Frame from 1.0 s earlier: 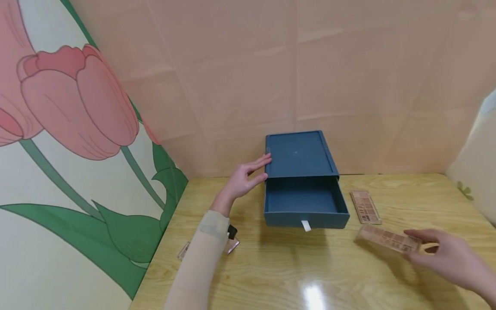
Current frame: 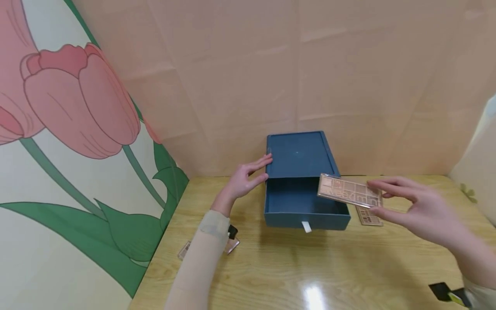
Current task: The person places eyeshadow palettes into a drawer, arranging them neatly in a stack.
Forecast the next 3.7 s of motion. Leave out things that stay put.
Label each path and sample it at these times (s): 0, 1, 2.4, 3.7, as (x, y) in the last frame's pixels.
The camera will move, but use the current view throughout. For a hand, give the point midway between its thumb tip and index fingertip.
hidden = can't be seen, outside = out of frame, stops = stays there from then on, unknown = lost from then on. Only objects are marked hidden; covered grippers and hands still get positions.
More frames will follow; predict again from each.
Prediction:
eyeshadow palette: (350, 192) (304, 197) (302, 210) (302, 208)
right hand: (379, 199) (327, 196) (327, 207) (350, 196)

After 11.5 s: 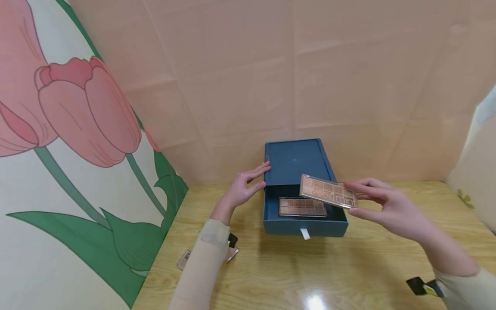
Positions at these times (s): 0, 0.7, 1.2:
eyeshadow palette: (328, 192) (313, 197) (304, 200)
right hand: (357, 199) (341, 203) (331, 203)

